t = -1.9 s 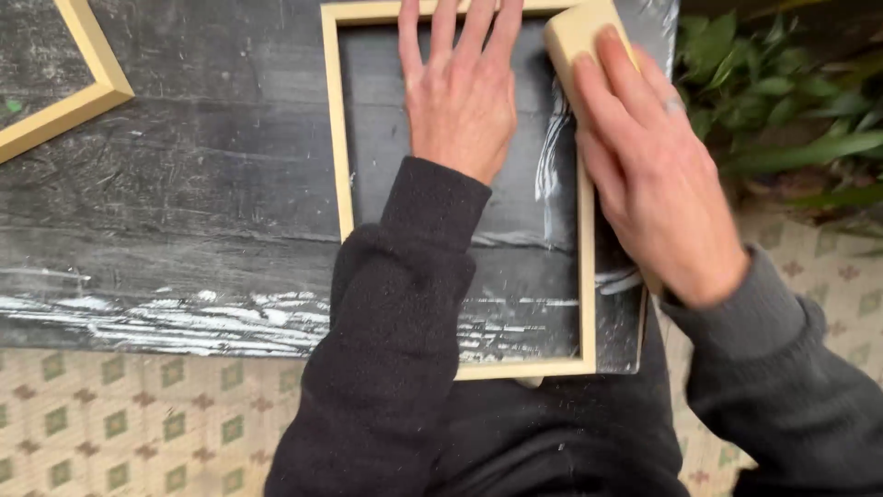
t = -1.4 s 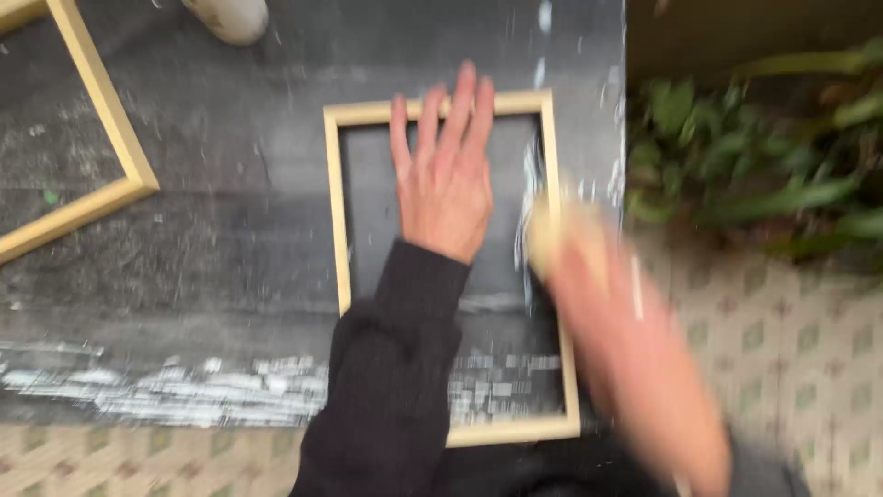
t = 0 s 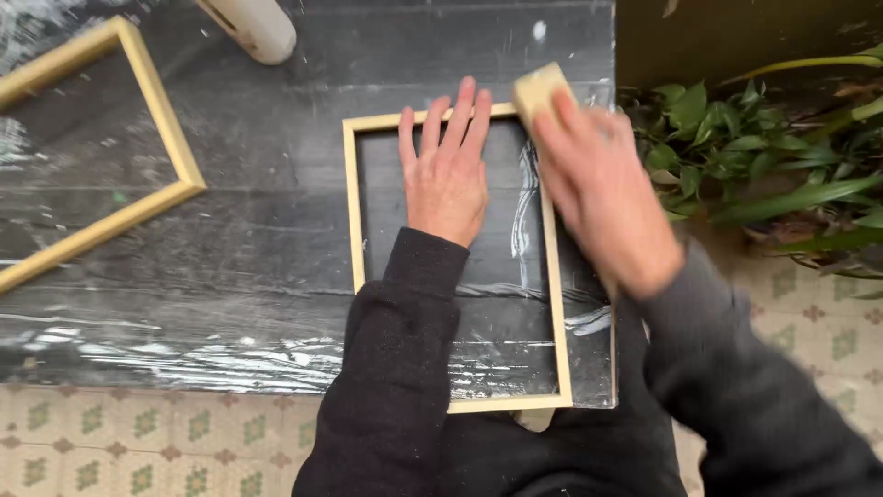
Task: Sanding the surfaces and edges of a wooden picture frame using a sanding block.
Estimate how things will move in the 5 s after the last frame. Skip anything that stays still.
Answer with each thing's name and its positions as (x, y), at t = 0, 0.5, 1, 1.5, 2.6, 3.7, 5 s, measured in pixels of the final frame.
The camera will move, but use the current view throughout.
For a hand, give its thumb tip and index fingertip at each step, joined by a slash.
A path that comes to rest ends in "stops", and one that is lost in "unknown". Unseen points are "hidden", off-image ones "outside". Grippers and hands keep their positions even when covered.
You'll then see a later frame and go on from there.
wooden picture frame: (457, 257) (457, 257) (443, 263) (397, 281) (538, 313) (541, 304) (534, 314)
wooden sanding block: (568, 145) (748, 386) (725, 389) (741, 429) (504, 377) (503, 384) (520, 365)
left hand: (475, 164)/(481, 93) (381, 351)/(329, 319) (407, 426)/(410, 415) (345, 474)/(328, 450) (421, 456)/(384, 443) (421, 444)/(388, 432) (427, 448)/(408, 435)
right hand: (548, 173)/(545, 115) (774, 353)/(757, 311) (744, 360)/(706, 340) (757, 420)/(744, 349) (519, 436)/(481, 411) (505, 441)/(461, 411) (550, 346)/(508, 311)

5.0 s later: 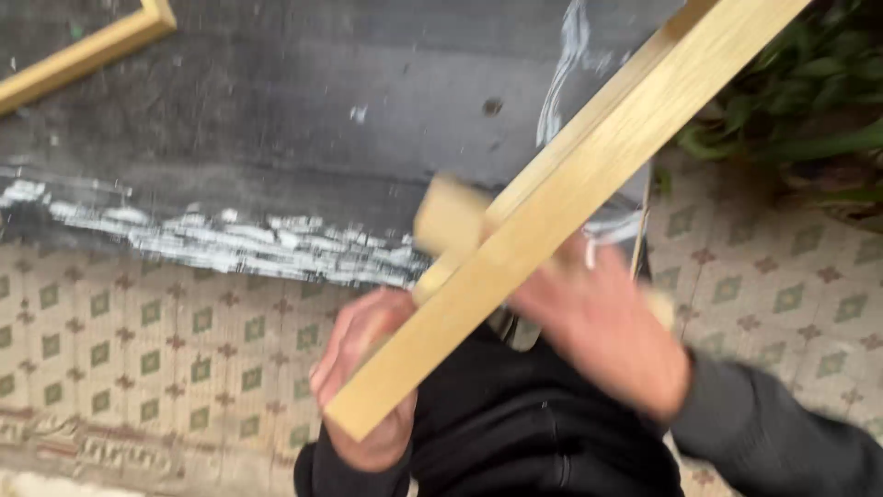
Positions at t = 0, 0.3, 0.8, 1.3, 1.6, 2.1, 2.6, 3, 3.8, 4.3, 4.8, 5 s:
wooden picture frame: (566, 200) (572, 212) (579, 198) (596, 197) (603, 201) (603, 187) (579, 184) (578, 199) (570, 189) (579, 184) (463, 114) (451, 101)
wooden sanding block: (538, 262) (563, 279) (604, 186) (708, 165) (748, 144) (699, 208) (659, 200) (746, 135) (741, 107) (756, 132) (745, 137) (728, 150)
left hand: (427, 325)/(406, 304) (433, 330)/(413, 309) (434, 338)/(408, 313) (434, 328)/(415, 310) (437, 330)/(423, 314) (437, 329)/(416, 309) (416, 324)/(406, 311) (420, 332)/(402, 315) (419, 329)/(402, 315) (420, 327)/(406, 309) (354, 285)/(343, 273) (352, 274)/(347, 260)
right hand: (575, 245)/(534, 200) (583, 259)/(530, 223) (618, 223)/(575, 174) (620, 215)/(574, 178) (681, 178)/(630, 135) (700, 165)/(655, 121) (662, 197)/(616, 161) (706, 172)/(640, 129) (690, 151)/(651, 103) (672, 162)/(634, 126) (689, 185)/(661, 137) (679, 198)/(658, 131)

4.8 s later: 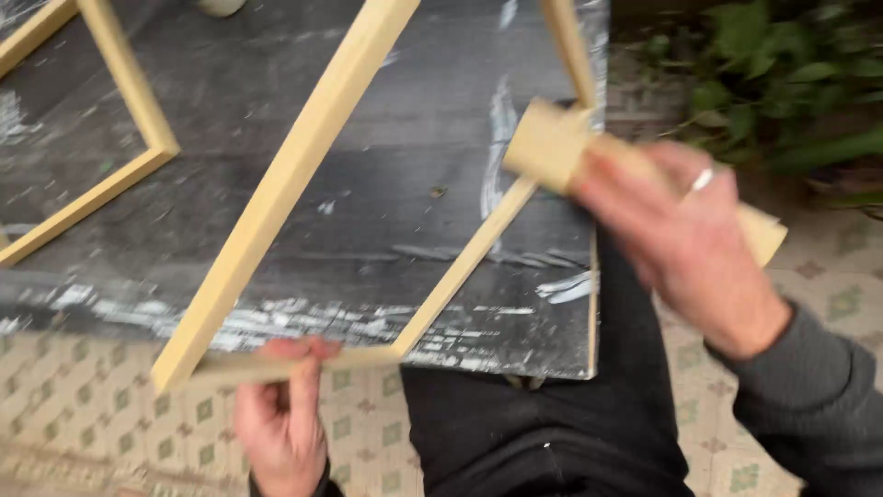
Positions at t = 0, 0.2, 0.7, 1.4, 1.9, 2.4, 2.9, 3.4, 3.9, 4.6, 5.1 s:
wooden picture frame: (393, 186) (380, 177) (377, 178) (367, 182) (377, 196) (379, 202) (371, 218) (354, 241) (332, 265) (324, 290) (328, 287)
wooden sanding block: (642, 186) (629, 200) (620, 201) (588, 176) (592, 166) (560, 221) (498, 294) (481, 242) (496, 284) (459, 288) (430, 363)
left hand: (306, 358)/(295, 348) (302, 348)/(296, 337) (299, 349)/(292, 336) (296, 360)/(287, 349) (295, 363)/(293, 356) (296, 343)/(287, 330) (303, 343)/(297, 330) (295, 344)/(285, 330) (285, 347)/(273, 337) (286, 356)/(271, 339) (284, 335)/(270, 317)
right hand: (606, 231)/(560, 196) (599, 244)/(556, 192) (599, 235)/(554, 194) (596, 199)/(555, 158) (584, 217)/(556, 175) (536, 266)/(500, 246) (525, 272)/(482, 252) (516, 265)/(477, 236) (478, 297)/(448, 263) (487, 334)/(444, 301) (438, 409)/(398, 382)

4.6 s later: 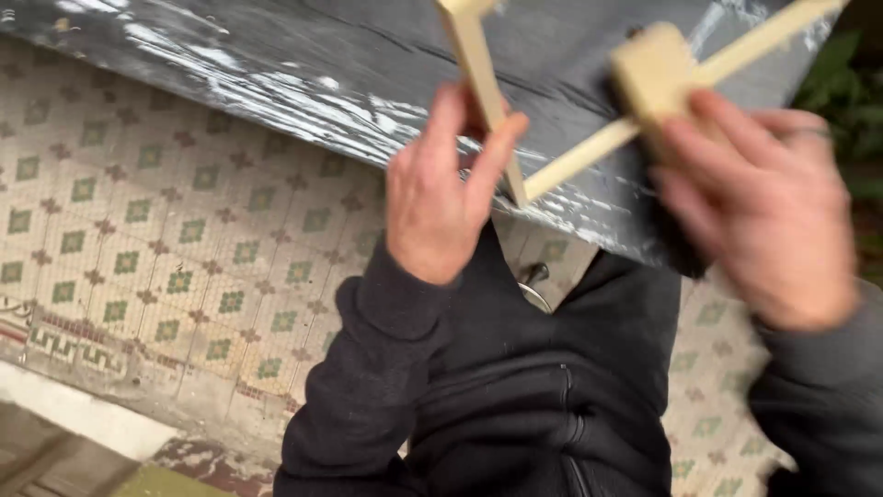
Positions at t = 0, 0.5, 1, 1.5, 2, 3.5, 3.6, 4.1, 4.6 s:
wooden picture frame: (621, 55) (622, 56) (623, 54) (609, 65) (612, 59) (621, 10) (631, 7) (532, 53) outside
wooden sanding block: (690, 138) (648, 199) (601, 241) (598, 241) (604, 242) hidden (843, 268) (860, 285) outside
left hand: (507, 132)/(481, 112) (506, 111)/(481, 90) (517, 115)/(488, 91) (512, 113)/(480, 88) (511, 115)/(483, 88) (493, 132)/(483, 111) (476, 152)/(467, 133) (401, 222)/(379, 188) unknown
right hand: (684, 201)/(665, 148) (608, 260)/(603, 210) (566, 268)/(559, 222) (564, 265)/(563, 220) (570, 268)/(564, 216) (738, 300)/(763, 268) (758, 312)/(794, 284) (837, 308)/outside outside

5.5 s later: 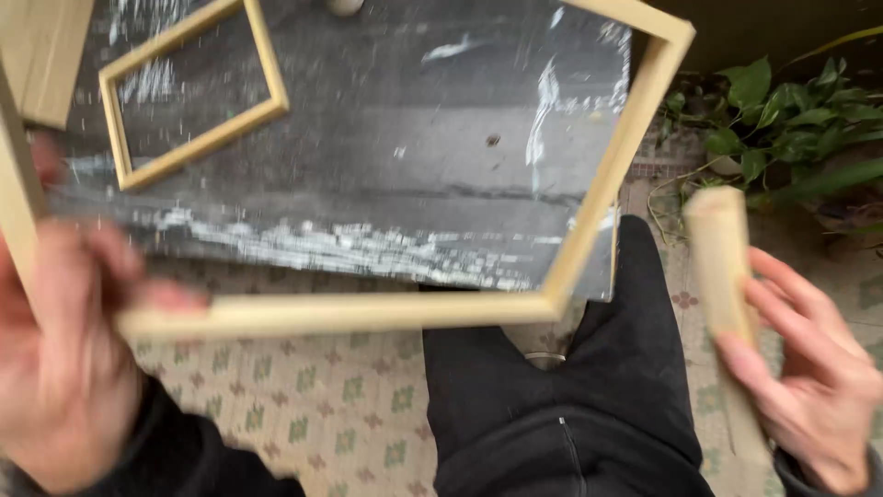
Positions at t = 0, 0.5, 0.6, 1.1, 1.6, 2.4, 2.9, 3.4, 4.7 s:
wooden picture frame: (338, 152) (492, 154) (472, 145) (494, 147) (501, 154) (548, 140) (553, 158) (531, 167) (529, 175)
wooden sanding block: (726, 318) (537, 260) (527, 261) (490, 226) (493, 215) hidden hidden (548, 226) hidden
left hand: (62, 247)/(113, 263) (439, 141)/(430, 85) (420, 176)/(395, 120) (433, 247)/(409, 216) (427, 237)/(401, 206) (434, 246)/(409, 212) (431, 262)/(429, 240) (439, 268)/(424, 239) (436, 273)/(421, 245)
right hand: (733, 338)/(755, 279) (512, 278)/(491, 234) (506, 277)/(481, 236) (494, 262)/(473, 224) (492, 257)/(464, 224) (522, 255)/(496, 222) (534, 278)/(500, 232) (542, 259)/(514, 214) (559, 232)/(546, 206)

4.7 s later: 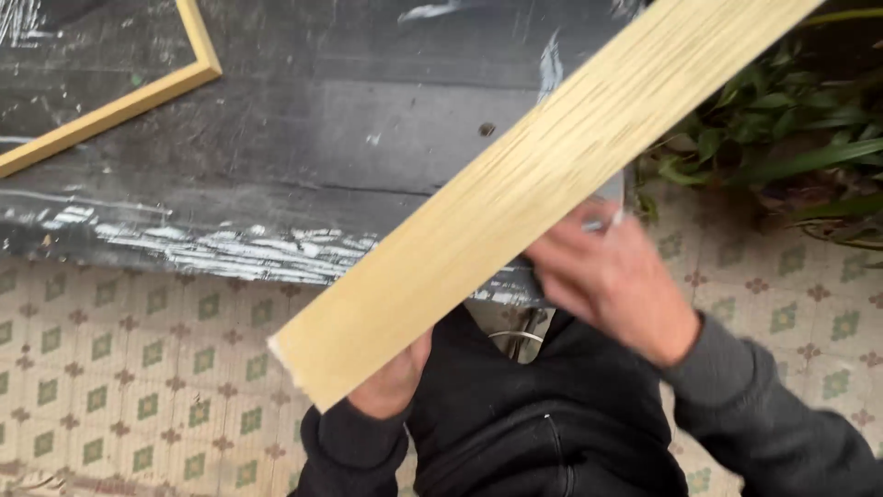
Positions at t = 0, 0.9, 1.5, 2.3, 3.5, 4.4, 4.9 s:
wooden picture frame: (538, 186) (557, 193) (548, 178) (583, 186) (559, 203) (579, 197) (376, 70)
wooden sanding block: hidden hidden (617, 215) hidden (470, 253) (532, 249) (502, 241)
left hand: (428, 297)/(413, 269) (422, 298)/(385, 273) (421, 311)/(382, 280) (429, 284)/(411, 241) (442, 276)/(418, 243) (441, 284)/(415, 243) (392, 208)/(381, 185)
right hand: (569, 251)/(558, 223) (577, 266)/(557, 217) (589, 234)/(557, 208) (536, 320)/(518, 283) (488, 302)/(472, 266) (554, 255)/(543, 193) (518, 271)/(489, 219)

